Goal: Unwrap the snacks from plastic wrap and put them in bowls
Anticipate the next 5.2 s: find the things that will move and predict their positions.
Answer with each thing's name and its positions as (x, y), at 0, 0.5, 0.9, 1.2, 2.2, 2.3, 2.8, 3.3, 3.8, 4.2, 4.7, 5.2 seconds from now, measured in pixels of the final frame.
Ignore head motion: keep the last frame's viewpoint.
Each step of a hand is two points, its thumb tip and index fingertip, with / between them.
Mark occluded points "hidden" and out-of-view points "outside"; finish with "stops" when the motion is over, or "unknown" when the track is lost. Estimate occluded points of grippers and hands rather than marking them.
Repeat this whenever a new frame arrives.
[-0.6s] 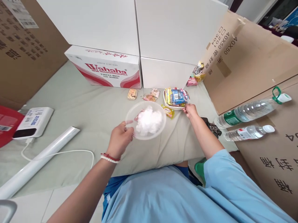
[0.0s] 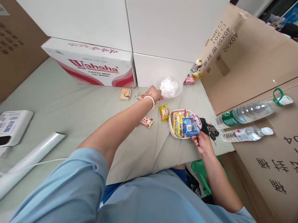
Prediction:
clear plastic bowl: (169, 87) (173, 93) stops
bunch of crumpled plastic wrap: (169, 86) (172, 92) stops
white bowl of assorted snacks: (185, 124) (183, 125) (183, 125) (183, 125) (183, 125) (183, 125) (183, 125) (183, 125) (183, 124) (185, 119) (186, 113) (196, 99)
clear plastic wrap sheet: hidden hidden hidden hidden hidden hidden hidden (155, 118) (124, 160) (121, 161) (120, 155) (121, 158)
right hand: (194, 131)/(194, 133) (200, 139)/(199, 138) (190, 144)/(188, 142) (150, 138)/(145, 135) (184, 95)/(183, 94) (182, 94)/(180, 92) (177, 92)/(178, 90) (163, 117)/(167, 117) (175, 144)/(174, 138) (184, 133)/(183, 134) (177, 126)/(176, 119) (192, 108)/(191, 108)

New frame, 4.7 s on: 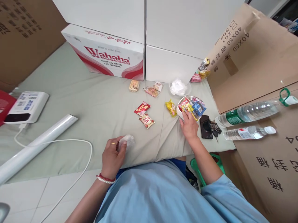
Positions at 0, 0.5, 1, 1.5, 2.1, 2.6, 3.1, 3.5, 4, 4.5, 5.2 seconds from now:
white bowl of assorted snacks: (191, 108) (201, 97) (203, 84) stops
clear plastic wrap sheet: (127, 141) (127, 144) (123, 142) (151, 135) (152, 138) (148, 137) (148, 137) (153, 140) (154, 140) (146, 135) (145, 139)
left hand: (125, 142)/(123, 139) (124, 148)/(122, 146) (121, 146)/(120, 145) (143, 142)/(143, 141) (149, 145)/(146, 139) (134, 138)/(134, 141) (129, 135)/(128, 137) (125, 137)/(124, 140) (119, 135)/(122, 137) (130, 132)/(127, 134) (121, 133)/(118, 133)
right hand: (182, 120)/(180, 114) (197, 105)/(195, 105) (200, 94)/(198, 92) (155, 133)/(156, 132) (158, 132)/(162, 136) (166, 125)/(168, 129) (165, 132)/(166, 131) (179, 127)/(180, 126) (181, 126)/(181, 124) (182, 131)/(181, 128) (172, 137)/(167, 136)

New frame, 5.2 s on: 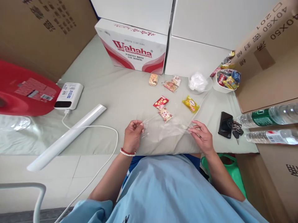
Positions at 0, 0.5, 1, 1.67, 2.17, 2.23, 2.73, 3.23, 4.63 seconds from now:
clear plastic wrap sheet: (165, 131) (163, 132) (171, 135) (167, 133) (162, 131) (161, 131) (158, 129) (155, 129) (158, 137)
orange-pink clear snack packet: (170, 86) (170, 86) (170, 86) (170, 86) (170, 86) (170, 86) (175, 87) (176, 81) (157, 128)
small pink and white snack packet: (176, 81) (176, 81) (176, 81) (176, 81) (176, 81) (176, 81) (176, 81) (178, 76) (167, 126)
left hand: (144, 124)/(141, 124) (138, 128)/(135, 123) (155, 123)/(152, 124) (150, 132)/(151, 126) (147, 137)/(148, 127) (147, 138)/(148, 127) (146, 137)/(147, 128) (145, 137)/(148, 128) (148, 136)/(146, 125)
right hand: (192, 132)/(187, 131) (203, 126)/(200, 122) (191, 132)/(190, 127) (182, 147)/(176, 149) (179, 101)/(176, 100) (174, 94)/(172, 90) (178, 87)/(176, 88) (172, 76)/(178, 76) (167, 131)/(163, 124)

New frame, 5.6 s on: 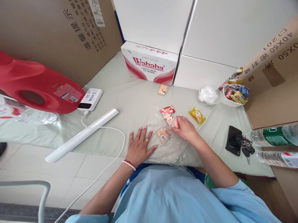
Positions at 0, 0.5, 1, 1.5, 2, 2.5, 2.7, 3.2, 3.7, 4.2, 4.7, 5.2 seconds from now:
clear plastic wrap sheet: (167, 142) (167, 142) (167, 142) (167, 142) (167, 142) (163, 141) (166, 139) (162, 144) (159, 138) (162, 130) (163, 129) (152, 127)
orange-pink clear snack packet: (163, 134) (163, 134) (157, 136) (154, 137) (157, 139) (160, 139) (160, 139) (157, 137) (156, 137) (156, 137) hidden hidden
small pink and white snack packet: (175, 123) (162, 136) (162, 136) (157, 136) (160, 138) (168, 137) (168, 137) (162, 136) stops
left hand: (155, 145)/(152, 131) (155, 145)/(152, 132) (154, 146)/(150, 131) (148, 150)/(147, 137) (135, 146)/(135, 135) (136, 157)/(141, 156) (139, 153)/(142, 152) (138, 158)/(140, 160) (139, 151)/(141, 151) (146, 127)/(145, 125) (156, 139)/(160, 135) (159, 139)/(160, 141)
right hand: (169, 128)/(173, 124) (162, 140)/(163, 127) (162, 141)/(157, 129) (155, 143)/(154, 130) (159, 145)/(156, 132) (183, 163)/(178, 161) (183, 155)/(178, 150) (165, 142)/(160, 132) (182, 171)/(175, 156) (184, 138)/(183, 137) (165, 117)/(165, 114) (163, 131)/(163, 133)

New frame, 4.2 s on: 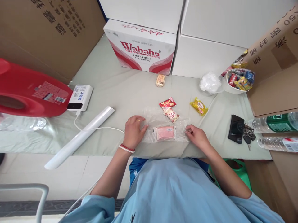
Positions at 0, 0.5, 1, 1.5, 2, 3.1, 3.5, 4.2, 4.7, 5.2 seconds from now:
clear plastic wrap sheet: (165, 128) (166, 128) (155, 127) (165, 134) (168, 135) (156, 134) (157, 133) (184, 137) (252, 66) hidden
small pink and white snack packet: (166, 133) (167, 132) (166, 133) (163, 132) (164, 132) (157, 131) (159, 131) (177, 138) (250, 67) hidden
left hand: (147, 124)/(146, 121) (159, 137)/(162, 132) (162, 135)/(163, 137) (131, 122)/(135, 119) (147, 135)/(146, 136) (162, 146)/(166, 141) (160, 133)/(157, 131) (178, 154)/(185, 145) (151, 145)/(154, 142) (151, 145)/(156, 142)
right hand: (187, 131)/(186, 130) (166, 111)/(165, 109) (165, 128)/(165, 129) (163, 142)/(161, 144) (161, 141)/(160, 142) (160, 125)/(158, 128) (163, 126)/(160, 128) (180, 141)/(177, 131) (257, 69)/(261, 62) unknown

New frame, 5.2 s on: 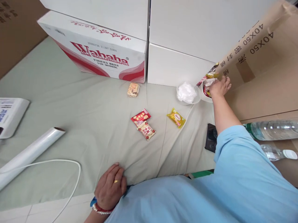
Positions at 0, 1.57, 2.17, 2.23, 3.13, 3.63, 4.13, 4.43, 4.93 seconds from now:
white bowl of assorted snacks: (207, 91) (215, 90) (212, 82) (211, 81) (211, 78) (213, 80) stops
clear plastic wrap sheet: hidden (213, 85) (209, 77) (209, 76) (210, 76) (212, 77) stops
clear plastic wrap sheet: hidden hidden hidden hidden hidden hidden (205, 101) (145, 156) (128, 165)
left hand: (119, 173)/(126, 168) (120, 171)/(124, 169) (119, 171)/(124, 169) (118, 171)/(124, 169) (120, 172)/(125, 170) (120, 174)/(126, 170) (115, 176)/(121, 173) (137, 164)/(140, 153) (127, 166)/(127, 163)

